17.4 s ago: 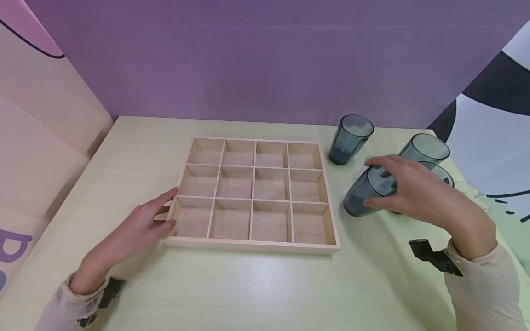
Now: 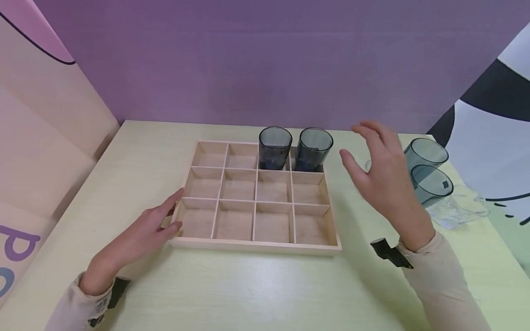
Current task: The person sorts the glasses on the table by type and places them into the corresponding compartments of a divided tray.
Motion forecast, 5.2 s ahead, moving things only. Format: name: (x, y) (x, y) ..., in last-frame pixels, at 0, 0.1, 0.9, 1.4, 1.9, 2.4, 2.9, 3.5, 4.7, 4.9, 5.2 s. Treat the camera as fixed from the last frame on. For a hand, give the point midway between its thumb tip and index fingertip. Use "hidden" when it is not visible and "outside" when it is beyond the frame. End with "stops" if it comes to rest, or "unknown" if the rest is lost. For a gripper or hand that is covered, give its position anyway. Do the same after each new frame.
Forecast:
smoky blue glass tumbler: (423, 189) (423, 189) (423, 189) (423, 189) (423, 189) (423, 189) (418, 192) (419, 193) (411, 192) (401, 188) (393, 182)
right hand: (354, 141) (362, 139) (409, 147) (411, 157) (411, 164) (415, 174) (414, 176) (412, 178) (398, 180) (391, 177) (385, 173)

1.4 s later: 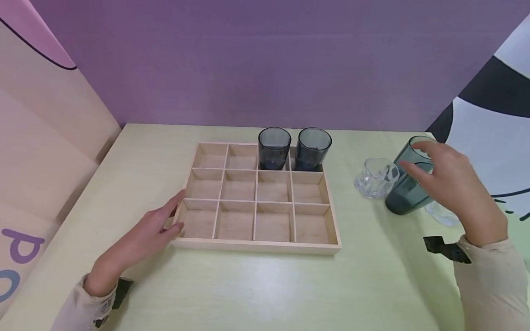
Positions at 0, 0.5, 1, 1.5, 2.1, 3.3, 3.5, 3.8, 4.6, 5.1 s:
smoky blue glass tumbler: (413, 190) (413, 190) (413, 190) (415, 189) (416, 190) (407, 189) (397, 185) (388, 179) (376, 175) (358, 168)
right hand: (410, 155) (410, 162) (414, 171) (413, 174) (411, 176) (397, 178) (390, 175) (384, 171) (373, 163) (352, 157)

